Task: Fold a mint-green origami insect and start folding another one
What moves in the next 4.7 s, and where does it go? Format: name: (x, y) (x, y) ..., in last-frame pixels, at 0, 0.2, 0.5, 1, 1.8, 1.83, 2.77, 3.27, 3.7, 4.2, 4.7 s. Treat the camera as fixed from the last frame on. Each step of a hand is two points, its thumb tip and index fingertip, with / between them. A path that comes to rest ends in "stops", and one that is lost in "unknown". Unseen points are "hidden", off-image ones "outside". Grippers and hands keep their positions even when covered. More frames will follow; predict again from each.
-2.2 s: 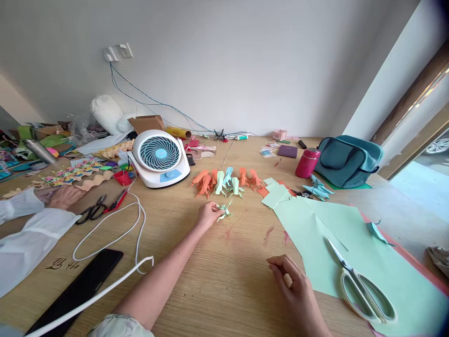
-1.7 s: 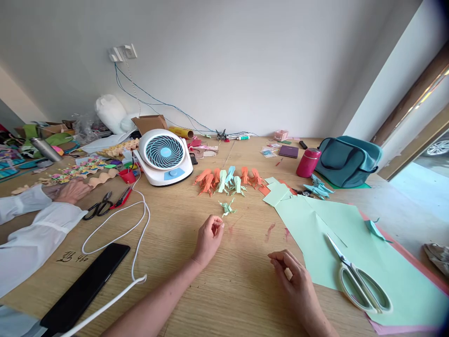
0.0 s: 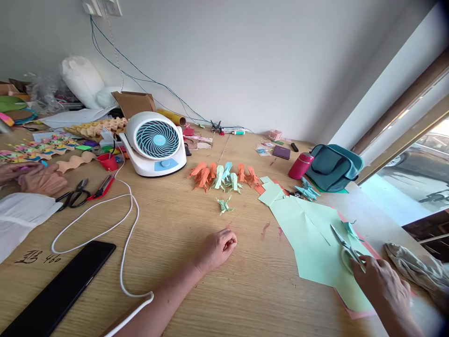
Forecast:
mint-green paper sheet: (326, 227) (326, 227) (326, 227) (326, 227) (326, 227) (326, 227) (323, 230) (312, 219) (290, 226) (257, 237) (258, 238)
left hand: (232, 243)/(234, 247) (232, 243)/(233, 247) (223, 218)/(222, 212) (222, 211)/(225, 206) (222, 210)/(225, 208) (223, 210)/(225, 207) (247, 247)/(251, 250) (246, 245)/(250, 248) (247, 244)/(250, 242) (246, 238)/(244, 234) (241, 235)/(239, 232)
right hand: (351, 257)/(354, 260) (333, 246)/(335, 244) (267, 221)/(264, 218) (230, 209)/(227, 207) (230, 208)/(230, 204) (231, 208)/(231, 203) (317, 235)/(324, 238) (335, 238)/(336, 242) unknown

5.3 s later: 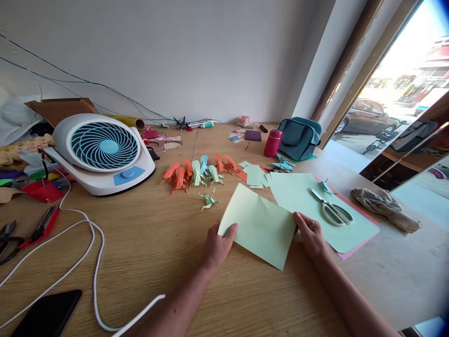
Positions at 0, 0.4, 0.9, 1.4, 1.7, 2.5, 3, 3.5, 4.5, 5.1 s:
mint-green paper sheet: (259, 225) (257, 223) (261, 220) (254, 220) (245, 236) (242, 287) (249, 272) (249, 269) (243, 271) (240, 269)
left hand: (237, 224)/(237, 232) (237, 225)/(234, 242) (232, 220)/(234, 232) (233, 220)/(231, 215) (225, 226)/(233, 222) (246, 318)/(263, 295) (260, 282)/(252, 292) (265, 271)/(263, 263) (259, 271)/(256, 262) (259, 266)/(255, 263)

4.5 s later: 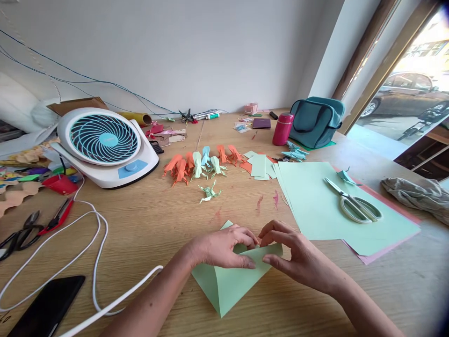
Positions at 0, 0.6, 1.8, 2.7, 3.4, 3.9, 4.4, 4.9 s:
mint-green paper sheet: (234, 273) (233, 270) (233, 273) (238, 281) (219, 287) (221, 287) (218, 286) (222, 278)
left hand: (257, 272)/(255, 262) (257, 267)/(253, 263) (260, 243)/(253, 249) (256, 242)/(250, 251) (255, 258)/(245, 264) (251, 275)/(239, 271) (260, 282)/(247, 267) (264, 267)/(255, 259)
right hand: (264, 257)/(262, 252) (270, 259)/(277, 265) (273, 243)/(261, 221) (275, 239)/(271, 227) (263, 280)/(258, 269) (269, 271)/(270, 267) (272, 259)/(272, 261) (277, 250)/(279, 254)

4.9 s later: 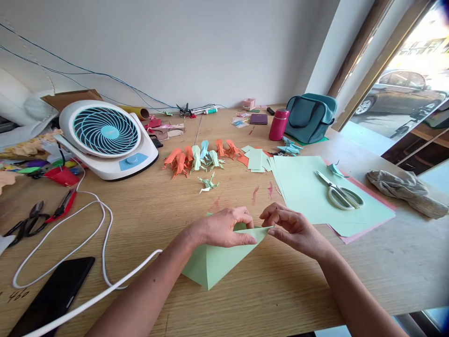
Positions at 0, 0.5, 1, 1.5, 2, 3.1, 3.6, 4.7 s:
mint-green paper sheet: (220, 254) (218, 251) (219, 260) (227, 260) (235, 268) (238, 271) (238, 270) (240, 242)
left hand: (257, 243)/(249, 238) (257, 240)/(246, 239) (255, 236)/(242, 240) (254, 231)/(245, 236) (257, 233)/(249, 238) (254, 230)/(249, 240) (254, 231)/(248, 240) (239, 222)/(237, 228)
right hand: (268, 229)/(270, 233) (264, 231)/(265, 228) (268, 225)/(271, 229) (266, 221)/(265, 227) (269, 217)/(264, 219) (272, 212)/(270, 222) (273, 212)/(268, 218) (278, 206)/(273, 212)

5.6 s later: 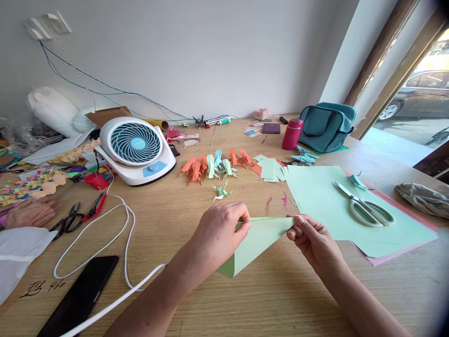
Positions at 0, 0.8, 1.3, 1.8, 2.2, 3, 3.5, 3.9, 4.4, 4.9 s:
mint-green paper sheet: (248, 242) (250, 242) (249, 242) (250, 240) (248, 239) (239, 250) (244, 245) (228, 241) stops
left hand: (243, 223)/(244, 229) (245, 223)/(253, 210) (246, 223)/(255, 212) (246, 222)/(256, 209) (244, 223)/(250, 224) (241, 230)/(245, 234) (241, 225)/(250, 230) (262, 268)/(264, 245) (260, 269)/(265, 245) (268, 275)/(267, 243)
right hand: (297, 217)/(291, 220) (298, 217)/(292, 221) (298, 217)/(290, 218) (300, 218)/(291, 218) (295, 220)/(289, 225) (283, 243)/(286, 250) (283, 242)/(275, 246) (282, 246)/(272, 253) (280, 245)/(273, 253) (286, 241)/(275, 242)

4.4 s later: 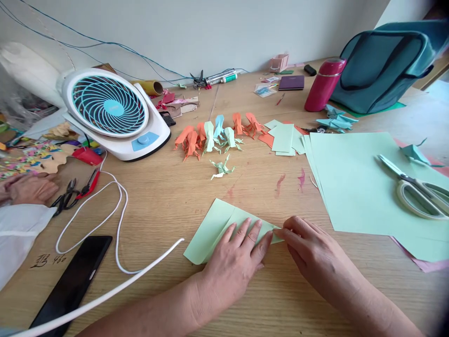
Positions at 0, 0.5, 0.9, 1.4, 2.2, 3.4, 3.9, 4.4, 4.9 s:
left hand: (262, 261)/(271, 234) (272, 268)/(274, 233) (276, 273)/(275, 232) (275, 273)/(278, 233) (276, 273)/(277, 233) (283, 284)/(276, 232) (282, 283)/(276, 233) (283, 283)/(272, 238) (276, 293)/(272, 241)
right hand: (290, 237)/(280, 245) (299, 234)/(284, 234) (309, 253)/(288, 242) (308, 261)/(294, 251) (296, 261)/(278, 243) (296, 265)/(278, 245) (288, 249)/(272, 239) (253, 219)/(240, 219) (257, 218)/(240, 220)

